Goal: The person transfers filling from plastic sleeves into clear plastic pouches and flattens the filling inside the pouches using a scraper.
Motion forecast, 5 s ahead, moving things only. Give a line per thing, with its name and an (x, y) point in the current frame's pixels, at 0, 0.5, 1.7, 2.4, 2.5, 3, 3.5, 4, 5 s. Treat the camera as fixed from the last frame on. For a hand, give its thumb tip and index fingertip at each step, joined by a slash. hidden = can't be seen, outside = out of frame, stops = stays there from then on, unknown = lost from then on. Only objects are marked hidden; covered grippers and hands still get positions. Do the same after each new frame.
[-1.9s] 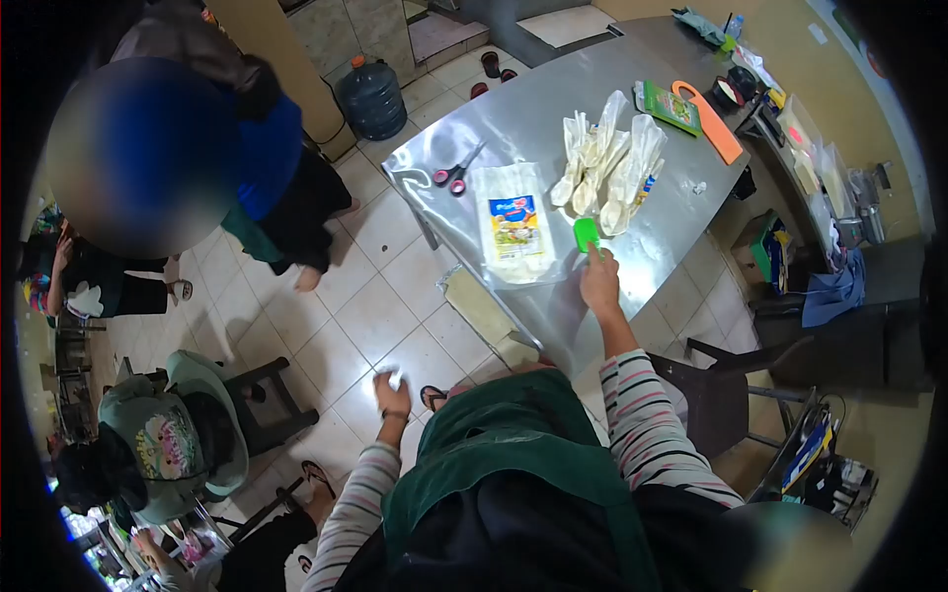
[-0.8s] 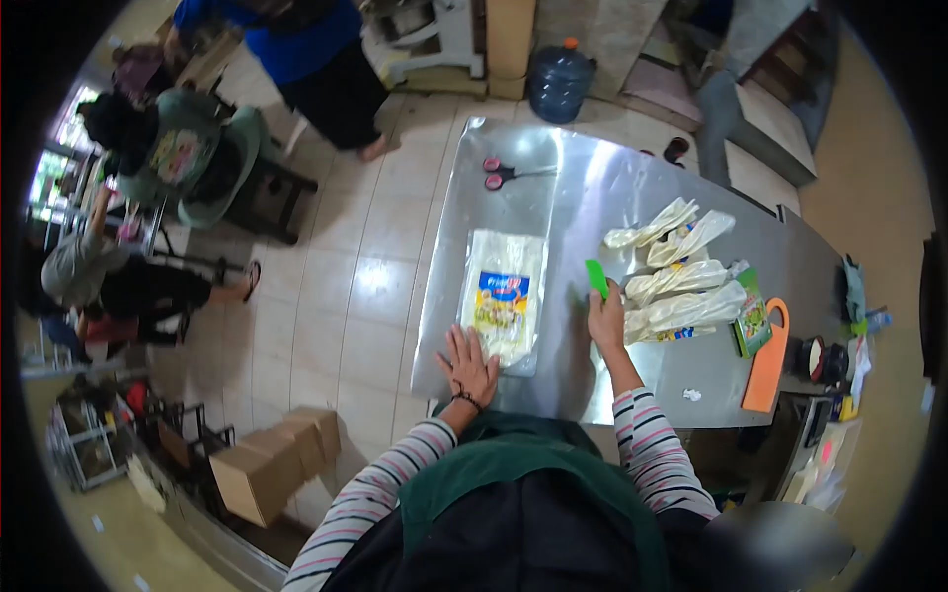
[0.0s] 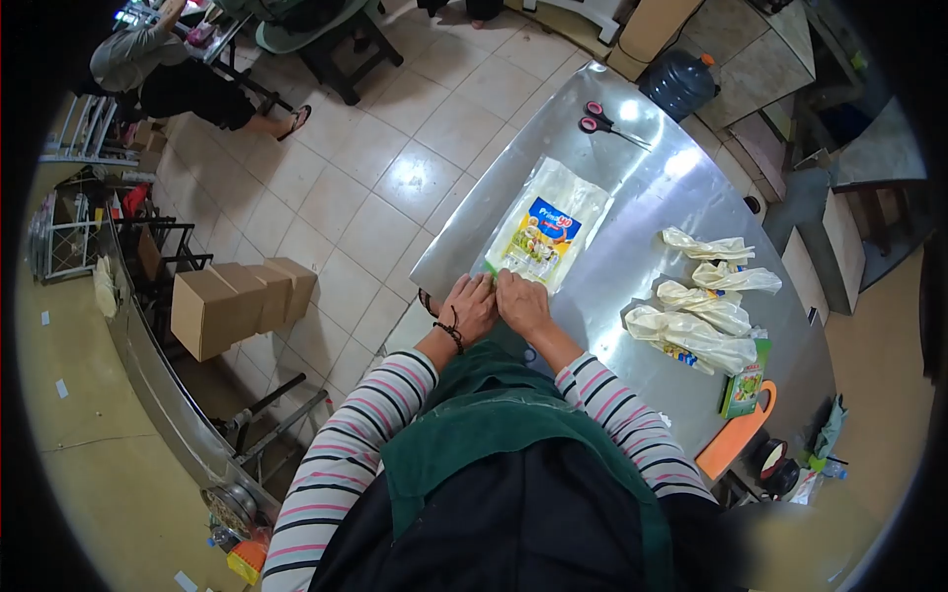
green plastic spatula: (493, 274) (529, 241) (531, 273) (534, 245) (543, 236) (566, 246) (589, 258) (534, 245) (566, 215)
left hand: (494, 307)/(496, 285) (492, 308)/(494, 282) (485, 306)/(494, 284) (489, 309)/(496, 283) (491, 308)/(496, 282) (530, 254)/(520, 228) (545, 260)/(519, 225) (546, 259)/(511, 224) (545, 263)/(510, 226)
right hand: (497, 287)/(503, 285) (536, 252)/(539, 253) (527, 283)/(533, 285) (540, 260)/(542, 260) (550, 250)/(551, 249) (535, 291)/(538, 287) (572, 249)/(571, 245) (546, 249)/(544, 245) (561, 222)/(562, 217)

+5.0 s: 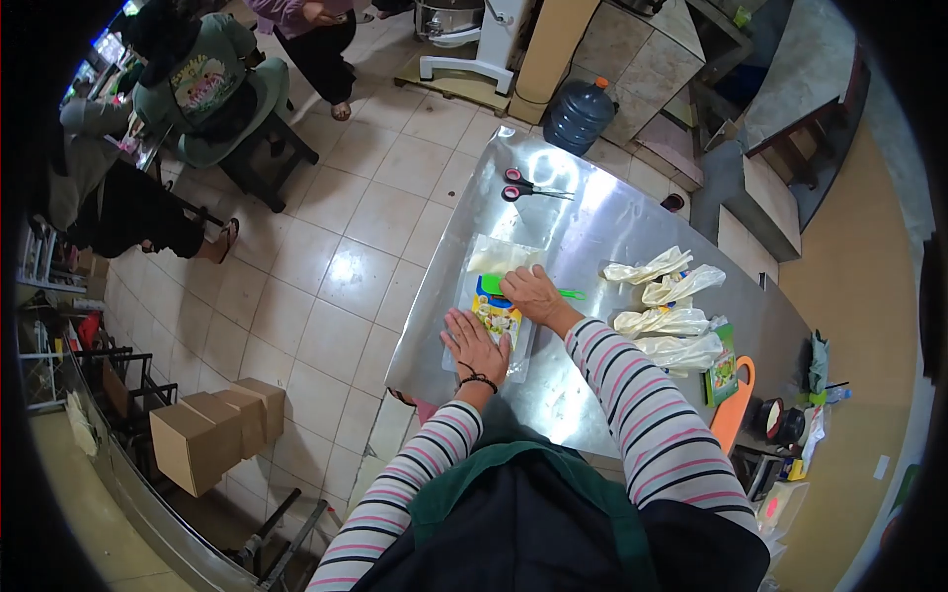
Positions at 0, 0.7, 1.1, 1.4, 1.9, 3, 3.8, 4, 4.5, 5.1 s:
green plastic spatula: (512, 287) (537, 291) (513, 254) (578, 329) (647, 419) (662, 426) stops
clear pouch of cream filling: (674, 349) (674, 349) (674, 349) (674, 349) (676, 354) (493, 477) (227, 579) outside (225, 589) outside
mayonnaise pouch with blue and yellow label: (498, 300) (493, 285) stops
right hand: (510, 295)/(509, 290) (539, 302)/(537, 297) (507, 267)/(508, 259) (518, 330)/(520, 322) (644, 419)/(663, 411) (561, 513)/(543, 503) outside outside outside outside

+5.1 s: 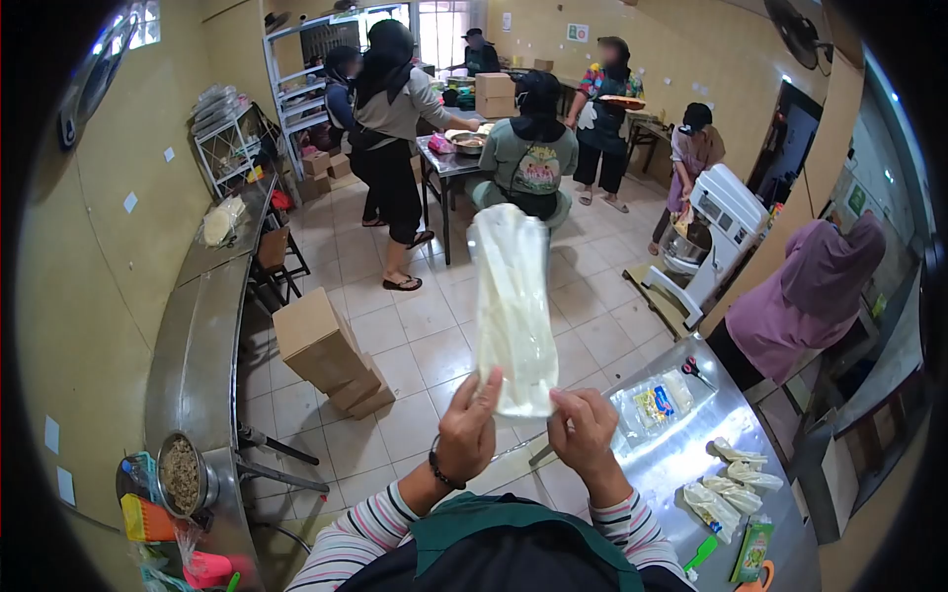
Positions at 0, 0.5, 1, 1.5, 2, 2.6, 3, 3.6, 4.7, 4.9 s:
clear pouch of cream filling: (514, 311) (502, 315) (481, 342) (319, 397) (249, 441) (259, 436) (288, 419) (364, 406) (433, 379) (474, 373)
left hand: (482, 411)/(500, 371) (465, 412)/(476, 380) (481, 479)/(449, 403) (346, 434)/(358, 408) (294, 474)/(282, 457) (297, 471)/(285, 450) (323, 452)/(311, 430) (379, 441)/(376, 415) (431, 418)/(439, 397) (465, 416)/(474, 394)
right hand: (563, 406)/(558, 393) (560, 408)/(551, 373) (571, 421)/(556, 412) (457, 431)/(433, 414) (315, 81)/(343, 15) (398, 358)/(384, 323) (452, 370)/(447, 349) (462, 446)/(454, 410) (501, 444)/(504, 445) (529, 441)/(529, 444)

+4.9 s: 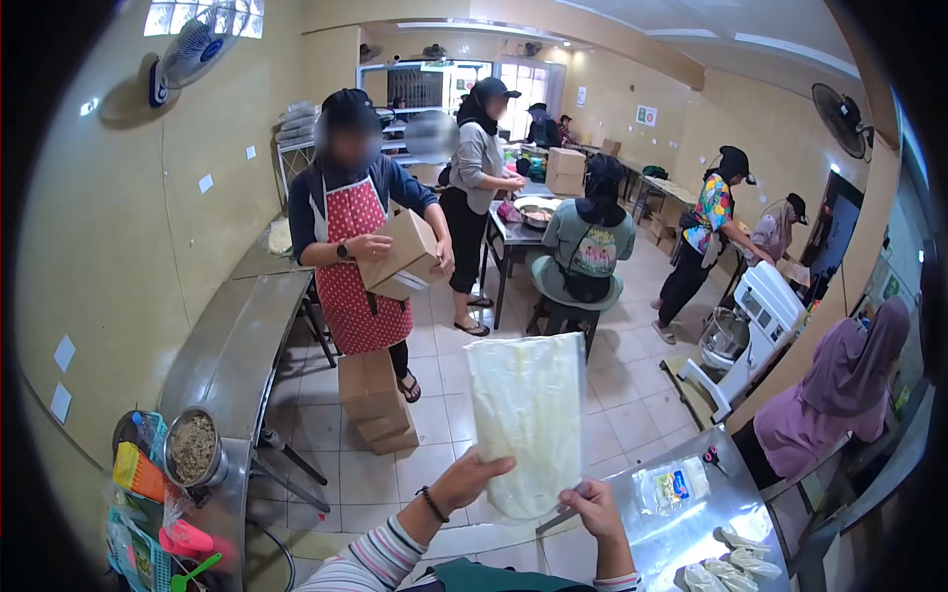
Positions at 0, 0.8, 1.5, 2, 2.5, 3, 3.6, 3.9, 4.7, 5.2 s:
green plastic spatula: hidden outside outside (679, 554) (703, 583) outside outside outside outside outside
clear pouch of cream filling: (527, 423) (636, 539) (660, 557) (659, 555) (673, 558) stops
left hand: (512, 459)/(521, 443) (606, 583)/(609, 574) outside/(630, 563) outside/(631, 579) outside/(646, 583) outside/(639, 582) (636, 591)/(646, 583) outside outside outside
right hand: (560, 494)/(559, 496) outside outside (677, 565)/(687, 553) (694, 584)/(702, 575) outside outside outside outside/(660, 590) outside

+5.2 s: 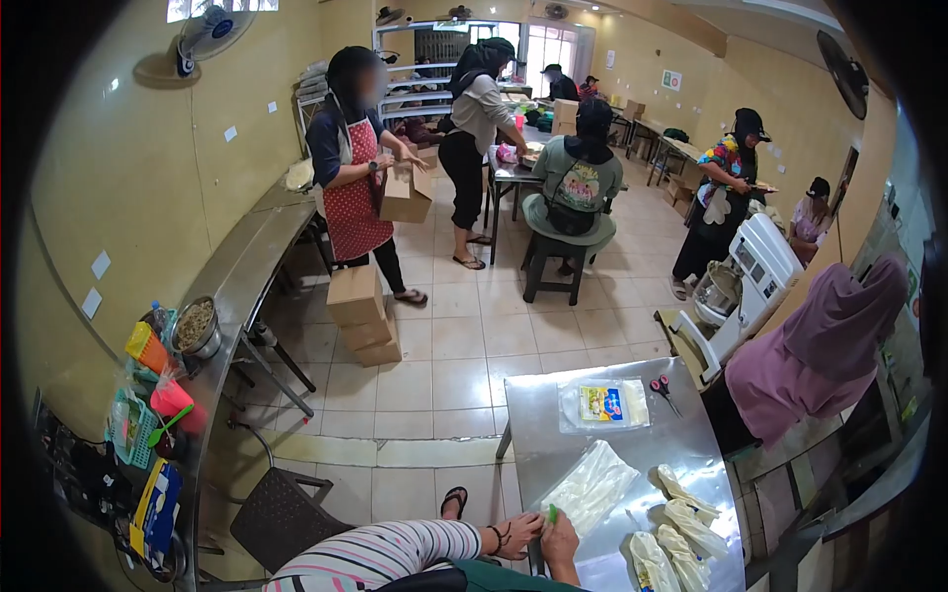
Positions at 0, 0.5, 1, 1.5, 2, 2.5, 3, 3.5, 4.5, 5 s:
green plastic spatula: (552, 515) (544, 511) (582, 495) (579, 492) (562, 517) (596, 512) (599, 506) (591, 491) (613, 498) (605, 472)
left hand: (524, 555)/(542, 531) (520, 544)/(542, 526) (521, 536)/(542, 523) (523, 538)/(543, 522) (565, 504)/(574, 487) unknown
right hand: (550, 522)/(556, 517) (544, 516)/(547, 521) (583, 501)/(583, 500) (571, 480)/(574, 482) (558, 524)/(560, 526) (597, 521)/(597, 520) (591, 503)/(590, 501) (580, 488)/(580, 485) (610, 501)/(609, 494) (597, 472)/(596, 465)

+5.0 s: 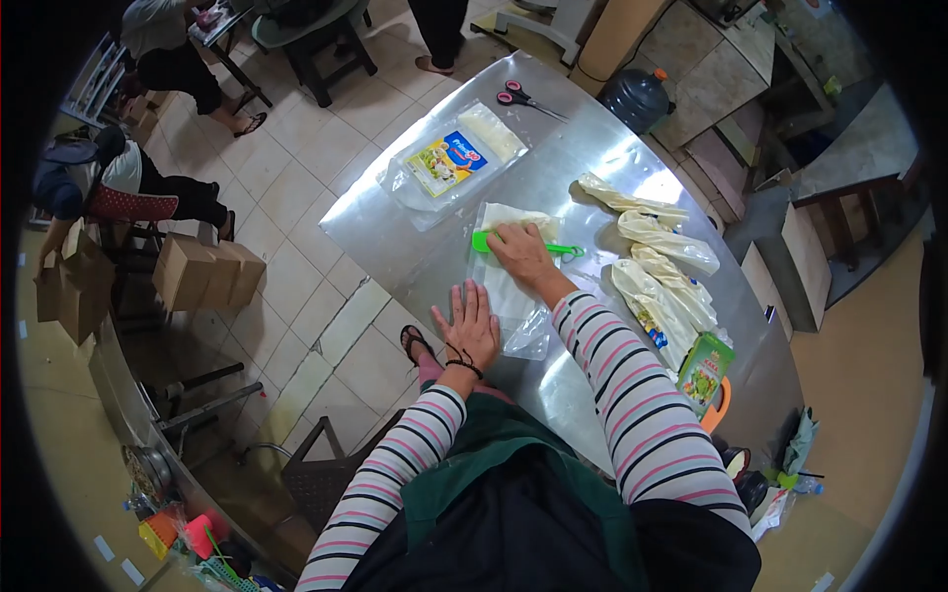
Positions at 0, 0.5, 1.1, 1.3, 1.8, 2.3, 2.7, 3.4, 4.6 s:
green plastic spatula: (511, 244) (565, 272) (568, 251) (550, 218) (561, 180) (584, 193) (584, 183) (627, 158) (573, 191)
clear pouch of cream filling: (514, 278) (512, 276) (513, 248) (496, 216) (520, 199) (527, 206) (526, 209) (545, 167) (533, 210)
left hand: (492, 319)/(479, 287) (489, 276)/(477, 246) (478, 207)/(481, 202) (466, 175)/(467, 170) (472, 179)/(473, 173) (477, 188)/(483, 181) (478, 184)/(485, 179) (506, 156)/(520, 133) (493, 198)/(500, 183)
right hand: (500, 250)/(493, 243) (560, 256)/(566, 250) (560, 248)/(564, 241) (543, 217)/(544, 207) (551, 182)/(547, 174) (574, 197)/(572, 187) (571, 177)/(573, 162) (607, 150)/(607, 142) (555, 183)/(555, 176)

